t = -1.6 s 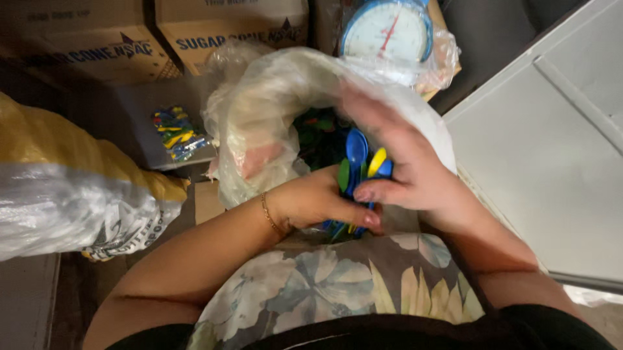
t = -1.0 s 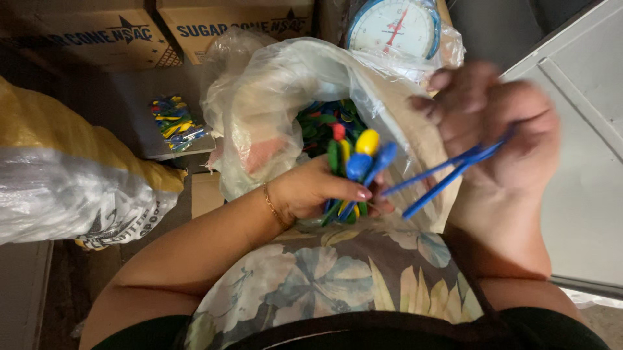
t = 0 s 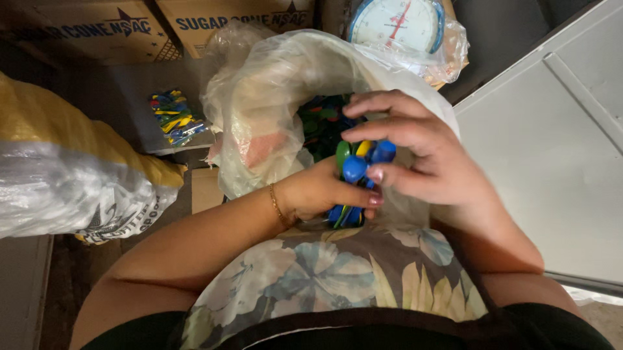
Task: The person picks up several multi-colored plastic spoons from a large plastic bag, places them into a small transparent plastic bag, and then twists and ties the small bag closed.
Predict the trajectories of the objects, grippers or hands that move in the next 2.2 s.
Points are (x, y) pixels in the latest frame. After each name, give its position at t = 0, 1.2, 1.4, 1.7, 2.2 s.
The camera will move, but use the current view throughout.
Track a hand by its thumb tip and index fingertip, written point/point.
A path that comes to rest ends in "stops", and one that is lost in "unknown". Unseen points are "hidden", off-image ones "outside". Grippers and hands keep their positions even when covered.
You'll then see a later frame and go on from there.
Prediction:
bunch of multicolored plastic spoons: (356, 180) (347, 196) (350, 199) (371, 177) (355, 186)
left hand: (375, 203)/(378, 190) (366, 212)/(376, 201) (363, 221)/(376, 199) (362, 204)/(390, 180) (370, 208)/(379, 165)
right hand: (373, 180)/(353, 145) (350, 191)/(316, 163) (343, 205)/(334, 176) (364, 154)/(371, 148) (337, 180)/(339, 156)

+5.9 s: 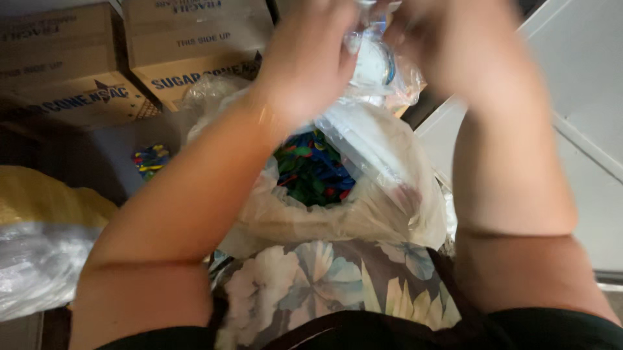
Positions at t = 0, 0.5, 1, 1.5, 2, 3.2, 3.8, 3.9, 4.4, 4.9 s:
bunch of multicolored plastic spoons: hidden hidden hidden hidden hidden (328, 140) (310, 130) (304, 139) (282, 135) (304, 165)
left hand: (347, 55)/(341, 41) (297, 208)/(297, 203) (283, 198)/(284, 150) (276, 225)/(282, 135) (286, 216)/(298, 122) (281, 118)/(274, 74) (339, 170)/(273, 106) (342, 171)/(267, 104) (308, 142)/(274, 93) (322, 186)/(329, 145)

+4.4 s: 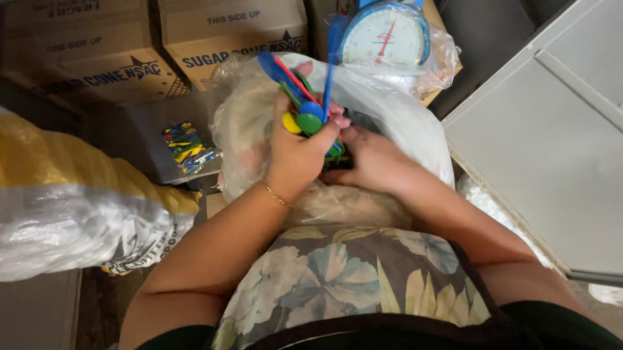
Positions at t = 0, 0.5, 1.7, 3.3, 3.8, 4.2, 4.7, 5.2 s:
bunch of multicolored plastic spoons: (311, 112) (333, 141) (354, 191) hidden hidden hidden hidden hidden
left hand: (337, 120)/(306, 68) (351, 163)/(360, 123) (371, 233)/(376, 216) unknown
right hand: (332, 179)/(337, 128) (379, 112)/(374, 57) (340, 198)/(336, 181) outside unknown

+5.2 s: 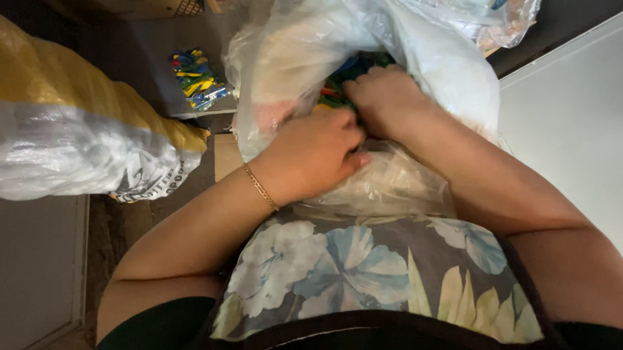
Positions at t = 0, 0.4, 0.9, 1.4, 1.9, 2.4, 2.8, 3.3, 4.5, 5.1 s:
bunch of multicolored plastic spoons: hidden (367, 107) (395, 78) (371, 69) (329, 63) (321, 55) (370, 108) (372, 134) (368, 137) (310, 55)
left hand: (365, 162)/(354, 147) (340, 87)/(348, 54) (355, 93)/(340, 37) (412, 127)/(388, 54) (366, 66)/(367, 62) (362, 64)/(359, 46) (392, 136)/(388, 86) (380, 172)/(393, 117) (390, 157)/(396, 126) (314, 28)/(316, 31)
right hand: (364, 120)/(354, 94) (381, 133)/(370, 96) (418, 110)/(421, 77) (376, 125)/(371, 79) (379, 123)/(374, 80) (428, 89)/(430, 88) (414, 76)/(416, 40) (352, 121)/(363, 108) (367, 138)/(350, 101) (365, 130)/(383, 82)

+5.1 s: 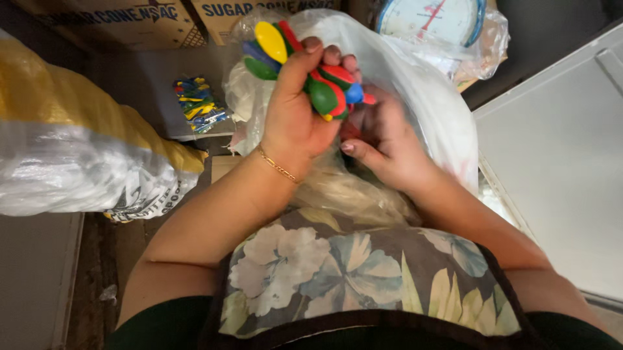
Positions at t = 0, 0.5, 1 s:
bunch of multicolored plastic spoons: (310, 76) (375, 155) (417, 121)
left hand: (314, 53)/(316, 56) (386, 172)/(391, 156) (356, 93)/(392, 111)
right hand: (357, 143)/(373, 102) (367, 138)/(371, 129) (441, 91)/(459, 94)

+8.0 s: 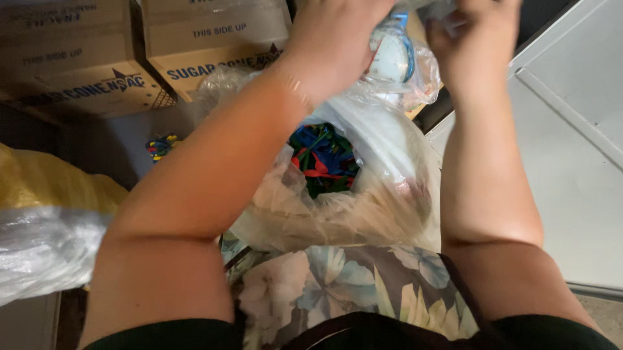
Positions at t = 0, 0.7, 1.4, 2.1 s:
left hand: (371, 37)/(385, 6) (314, 214)/(304, 202) (312, 225)/(301, 215) (336, 193)/(334, 125)
right hand: (435, 29)/outside (323, 155)/(317, 139) (349, 169)/(340, 154) (353, 157)/(343, 137)

